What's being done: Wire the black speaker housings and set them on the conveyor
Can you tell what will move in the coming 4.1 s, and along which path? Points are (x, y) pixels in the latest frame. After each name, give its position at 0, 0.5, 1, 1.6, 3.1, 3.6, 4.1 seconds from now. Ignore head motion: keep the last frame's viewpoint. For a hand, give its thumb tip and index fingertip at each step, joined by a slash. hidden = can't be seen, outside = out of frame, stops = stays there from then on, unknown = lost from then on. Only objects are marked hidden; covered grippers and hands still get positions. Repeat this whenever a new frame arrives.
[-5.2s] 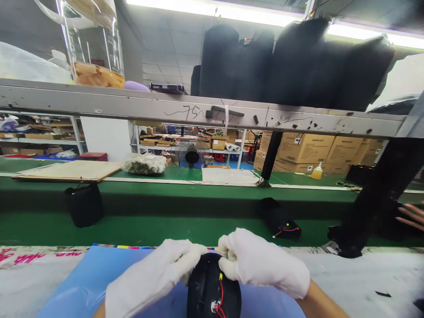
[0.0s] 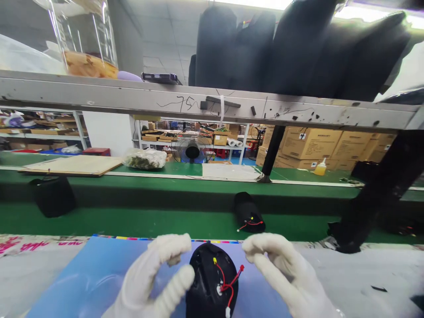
black speaker housing with red wires: (212, 283) (211, 290) (210, 281) (193, 205) (161, 204) stops
black speaker housing with red wires: (248, 213) (248, 213) (248, 213) (248, 213) (208, 273) stops
left hand: (185, 265)/(190, 243) (218, 244)/(208, 257) (179, 243)/(185, 229) (157, 238)/(165, 229) unknown
right hand: (254, 254)/(250, 252) (228, 265)/(215, 258) outside/(230, 258) (189, 206)/(200, 190) (222, 261)/(217, 224) (214, 270)/(208, 249) (217, 262)/(211, 244)

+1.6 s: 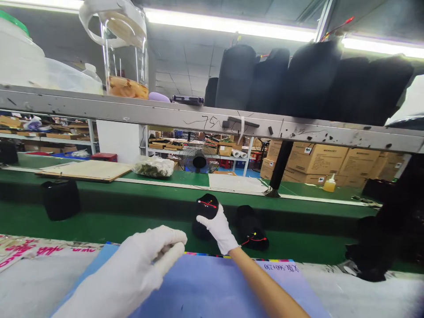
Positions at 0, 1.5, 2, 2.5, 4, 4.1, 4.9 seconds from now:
black speaker housing with red wires: (205, 216) (178, 214) stops
black speaker housing with red wires: (251, 228) (229, 290) (229, 289) (232, 290) (230, 292) (233, 293) (221, 287)
right hand: (200, 217)/(211, 201) (242, 278)/(233, 238) (234, 288)/(225, 264) (238, 279)/(229, 259) (247, 271)/(227, 248) (246, 269)/(225, 251) (256, 276)/(240, 256)

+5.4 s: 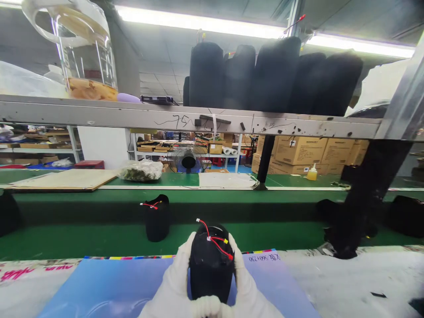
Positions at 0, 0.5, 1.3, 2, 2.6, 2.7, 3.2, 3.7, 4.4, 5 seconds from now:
black speaker housing with red wires: (211, 262) (213, 276) (212, 282) (208, 282) (211, 271) (213, 274) (213, 280) (217, 278) stops
left hand: (214, 295)/(198, 235) (215, 300)/(194, 231) (209, 269)/(214, 237) (215, 309)/(197, 235) unknown
right hand: (224, 250)/(207, 236) (235, 244)/(228, 238) (209, 242)/(202, 231) (234, 303)/(227, 284) (234, 298)/(229, 294) (234, 303)/(227, 286) (225, 296)/(232, 307) (234, 313)/(224, 284) (233, 282)/(222, 248) (238, 300)/(229, 302)

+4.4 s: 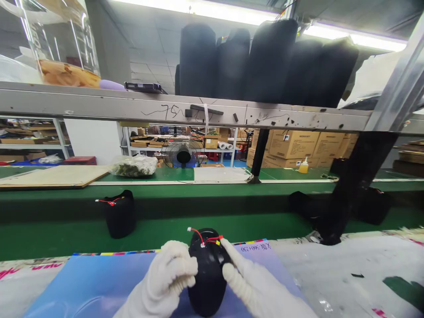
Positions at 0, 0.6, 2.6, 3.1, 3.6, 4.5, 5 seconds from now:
black speaker housing with red wires: (207, 272) (209, 271) (215, 281) (214, 281) (201, 274) stops
left hand: (193, 270)/(200, 271) (218, 293)/(217, 277) unknown
right hand: (224, 273)/(215, 241) (228, 290)/(219, 292) (213, 288)/(213, 233) (216, 248)/(208, 236) (220, 286)/(221, 310) (216, 311)/(207, 292) (229, 275)/(218, 249)

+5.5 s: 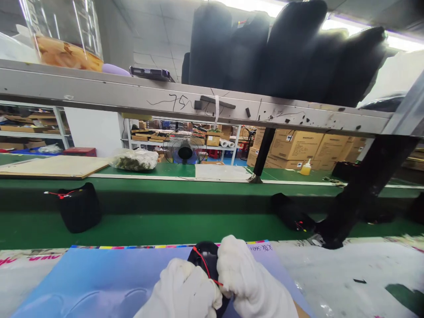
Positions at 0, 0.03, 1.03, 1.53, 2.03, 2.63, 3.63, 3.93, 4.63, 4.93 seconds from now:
black speaker housing with red wires: (208, 277) (207, 277) (209, 278) (203, 281) (205, 277) (199, 278) (194, 279) (193, 214) (174, 215) (174, 215)
right hand: (218, 278)/(225, 295) (217, 279)/(225, 296) (237, 268)/(232, 272) (226, 293)/(220, 295) (235, 262)/(226, 247) outside/(208, 232) (194, 272)/(197, 236) (185, 215)/(204, 190) (184, 256)/(177, 211) (180, 256)/(178, 239)

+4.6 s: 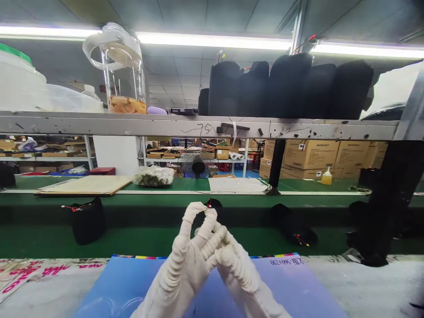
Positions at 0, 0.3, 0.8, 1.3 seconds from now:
left hand: (179, 234)/(192, 201) (194, 247)/(216, 221) (190, 242)/(237, 242) (210, 264)/(220, 228)
right hand: (225, 252)/(209, 218) (222, 253)/(213, 242) (215, 243)/(205, 251) (236, 248)/(227, 221)

